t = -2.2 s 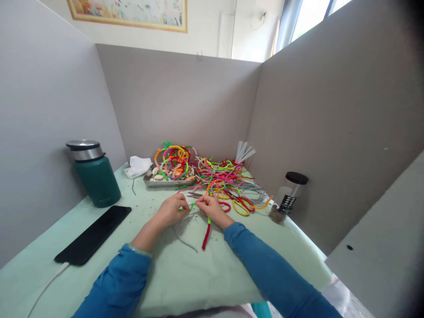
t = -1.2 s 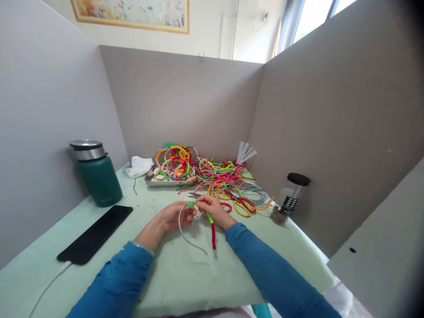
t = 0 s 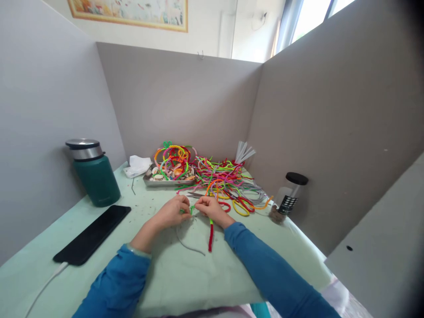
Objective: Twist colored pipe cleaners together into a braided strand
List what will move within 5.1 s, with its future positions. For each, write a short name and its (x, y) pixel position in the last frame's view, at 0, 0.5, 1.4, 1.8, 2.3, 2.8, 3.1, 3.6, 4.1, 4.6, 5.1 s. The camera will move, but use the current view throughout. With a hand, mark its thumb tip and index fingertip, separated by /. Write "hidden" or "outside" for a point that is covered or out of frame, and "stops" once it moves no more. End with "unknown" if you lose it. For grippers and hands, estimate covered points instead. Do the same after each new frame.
left hand: (192, 217)/(189, 217) (190, 205)/(192, 209) (192, 203)/(196, 206) (195, 206)/(194, 209) (189, 205)/(189, 205) (191, 210)/(193, 210) (192, 209)/(190, 214) (193, 201)/(193, 204) (195, 207)/(190, 209) (194, 211)/(196, 203) (192, 204)/(193, 202)

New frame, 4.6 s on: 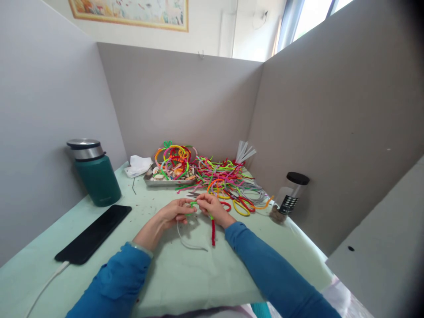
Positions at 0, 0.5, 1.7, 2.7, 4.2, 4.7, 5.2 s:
left hand: (195, 211)/(196, 203) (193, 204)/(194, 202) (186, 210)/(186, 211) (192, 207)/(189, 208) (194, 202)/(191, 202) (193, 203)/(190, 202) (190, 202)/(189, 205)

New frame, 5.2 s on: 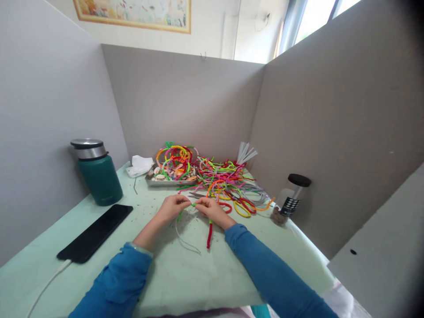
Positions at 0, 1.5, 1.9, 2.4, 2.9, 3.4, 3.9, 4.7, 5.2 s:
right hand: (195, 207)/(195, 208) (200, 201)/(198, 201) (199, 201)/(198, 199) (197, 204)/(196, 203) (197, 203)/(196, 203) (196, 204)/(195, 203) (196, 208)/(195, 208) (198, 205)/(194, 204) (200, 200)/(195, 200)

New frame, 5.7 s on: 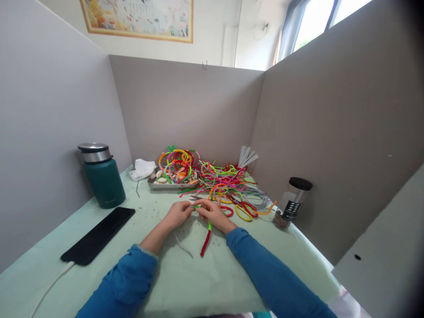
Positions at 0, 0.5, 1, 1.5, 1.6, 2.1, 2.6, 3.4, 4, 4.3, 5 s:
left hand: (193, 209)/(191, 216) (197, 209)/(193, 216) (192, 212)/(194, 211) (192, 211)/(196, 211) (190, 212)/(195, 212) (189, 209)/(191, 209) (196, 205)/(191, 213) (192, 201)/(190, 211) (193, 205)/(195, 204) stops

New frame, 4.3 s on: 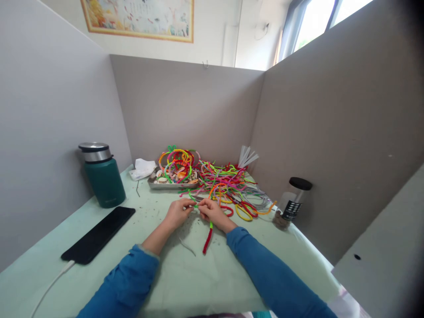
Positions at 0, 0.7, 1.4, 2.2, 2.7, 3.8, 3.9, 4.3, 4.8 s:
left hand: (193, 208)/(197, 205) (194, 207)/(195, 206) (195, 208)/(196, 208) (195, 207)/(194, 212) (196, 207)/(193, 214) (194, 213)/(195, 214) (193, 213)/(194, 214) stops

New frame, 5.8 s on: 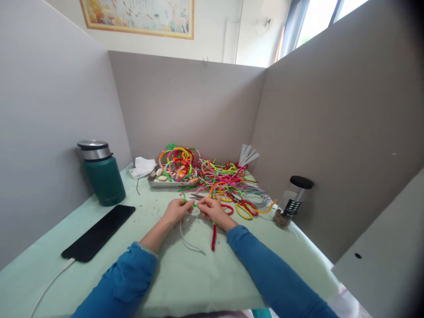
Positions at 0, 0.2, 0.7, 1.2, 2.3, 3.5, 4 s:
left hand: (194, 200)/(191, 211) (192, 197)/(191, 206) (193, 199)/(194, 202) (194, 206)/(199, 202) (192, 204)/(196, 200) (197, 205)/(195, 212) (195, 205)/(193, 209)

